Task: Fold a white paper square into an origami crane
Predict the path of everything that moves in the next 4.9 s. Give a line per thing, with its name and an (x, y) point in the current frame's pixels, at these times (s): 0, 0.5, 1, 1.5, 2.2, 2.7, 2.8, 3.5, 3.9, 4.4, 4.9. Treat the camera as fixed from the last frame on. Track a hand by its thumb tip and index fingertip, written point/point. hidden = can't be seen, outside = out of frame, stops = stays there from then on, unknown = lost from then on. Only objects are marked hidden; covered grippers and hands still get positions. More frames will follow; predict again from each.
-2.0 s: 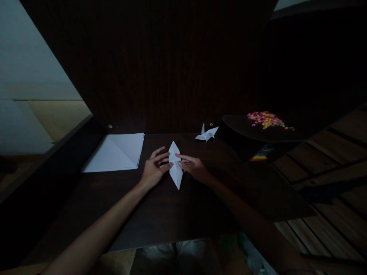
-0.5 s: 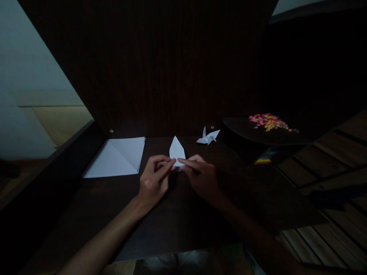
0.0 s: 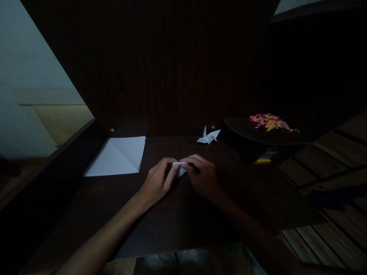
left hand: (177, 168)/(179, 163) (180, 166)/(177, 167) (179, 163)/(182, 166) (184, 173)/(186, 160) (184, 173)/(180, 159) (185, 175)/(185, 162) (186, 174)/(185, 163) (185, 173)/(185, 162) (176, 166)/(176, 155) (178, 168)/(179, 157) (178, 170)/(177, 155)
right hand: (184, 163)/(178, 163) (181, 163)/(180, 161) (180, 165)/(183, 163) (183, 160)/(184, 166) (189, 155)/(189, 166) (191, 155)/(192, 167) (190, 156)/(191, 166) (193, 155)/(194, 170) (188, 165)/(190, 174) (183, 170)/(189, 178) (185, 159)/(183, 156)

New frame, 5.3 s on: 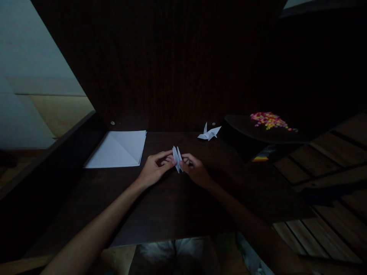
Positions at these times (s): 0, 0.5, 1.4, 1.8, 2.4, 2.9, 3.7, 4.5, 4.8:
left hand: (177, 162)/(177, 152) (175, 163)/(177, 150) (170, 158)/(166, 156) (163, 163)/(164, 162) (177, 173)/(178, 169) (178, 169)/(176, 168) (179, 173)/(177, 152) (177, 169)/(177, 152) (176, 168)/(177, 153)
right hand: (179, 162)/(178, 159) (179, 164)/(178, 156) (184, 160)/(187, 160) (189, 162)/(188, 162) (180, 172)/(176, 170) (180, 164)/(180, 155) (180, 169)/(177, 158) (179, 165)/(178, 163) (181, 165)/(178, 159)

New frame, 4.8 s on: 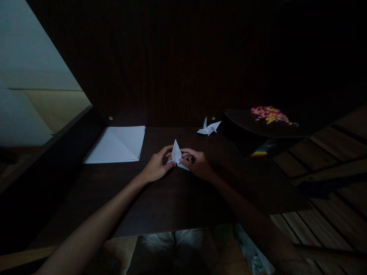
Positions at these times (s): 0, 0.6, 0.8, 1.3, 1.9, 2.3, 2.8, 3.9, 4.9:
partly folded white origami paper: (177, 156) (177, 157) (179, 157) (181, 164) (179, 160) (180, 160) (180, 163) (177, 159) (178, 156)
left hand: (175, 163)/(176, 148) (178, 162)/(178, 159) (178, 159)/(178, 161) (180, 161)/(179, 168) (178, 157)/(178, 162) (181, 160)/(181, 158) (178, 156)/(179, 156) (176, 152)/(176, 154) (178, 154)/(178, 148)
right hand: (180, 159)/(177, 154) (178, 162)/(179, 152) (182, 160)/(181, 146) (182, 158)/(180, 156) (182, 159)/(180, 152) stops

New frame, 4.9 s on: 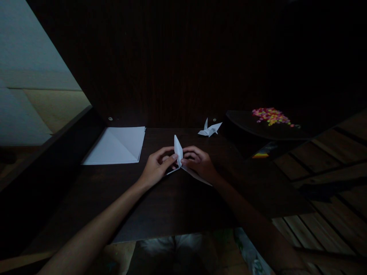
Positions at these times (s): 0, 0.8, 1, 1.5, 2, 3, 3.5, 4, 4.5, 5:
partly folded white origami paper: (179, 158) (183, 161) (183, 160) (182, 161) (179, 165) (176, 168) (177, 169) (178, 169) (178, 163) (176, 159)
left hand: (179, 156)/(179, 150) (181, 167)/(178, 161) (181, 166)/(181, 162) (172, 163)/(179, 161) (177, 160)/(176, 150) (176, 163)/(175, 164) (175, 163)/(174, 164) (176, 162)/(175, 163) (179, 163)/(173, 161) (176, 161)/(170, 155)
right hand: (181, 162)/(182, 153) (183, 153)/(184, 156) (185, 153)/(185, 154) (183, 158)/(188, 151) (182, 159)/(183, 152) (181, 162)/(182, 165) (181, 161)/(183, 164) (182, 161)/(184, 164) (186, 154)/(187, 155) (185, 151)/(185, 158)

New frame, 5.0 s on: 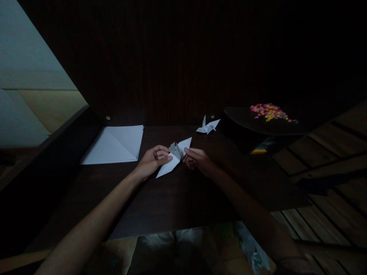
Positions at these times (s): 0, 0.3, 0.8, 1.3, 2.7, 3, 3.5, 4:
partly folded white origami paper: (175, 157) (179, 158) (180, 158) (180, 157) (176, 158) (176, 166) stops
left hand: (175, 159)/(168, 153) (180, 163)/(178, 164) (180, 163)/(179, 167) (181, 163)/(179, 166) (178, 161)/(175, 166) (176, 160)/(176, 153) (177, 160)/(174, 162) (176, 161)/(173, 164)
right hand: (184, 149)/(184, 156) (179, 154)/(183, 159) (181, 153)/(185, 159) (182, 152)/(185, 158) (184, 150)/(187, 154) (181, 155)/(183, 160) (179, 161)/(182, 163) (179, 161)/(182, 165)

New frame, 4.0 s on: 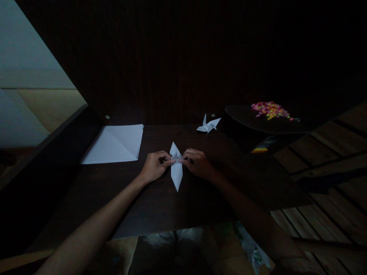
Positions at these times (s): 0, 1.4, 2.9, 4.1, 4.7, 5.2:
partly folded white origami paper: (176, 165) (177, 163) (179, 159) (178, 157) (179, 155) (178, 159)
left hand: (176, 160)/(173, 163) (175, 155)/(173, 156) (180, 159)/(176, 162) (175, 152)/(177, 155) (177, 154)/(175, 152) (180, 158)/(176, 154)
right hand: (179, 160)/(183, 164) (182, 155)/(180, 154) (181, 156)/(183, 157) (182, 152)/(183, 155) (181, 154)/(183, 154) (182, 152)/(183, 162)

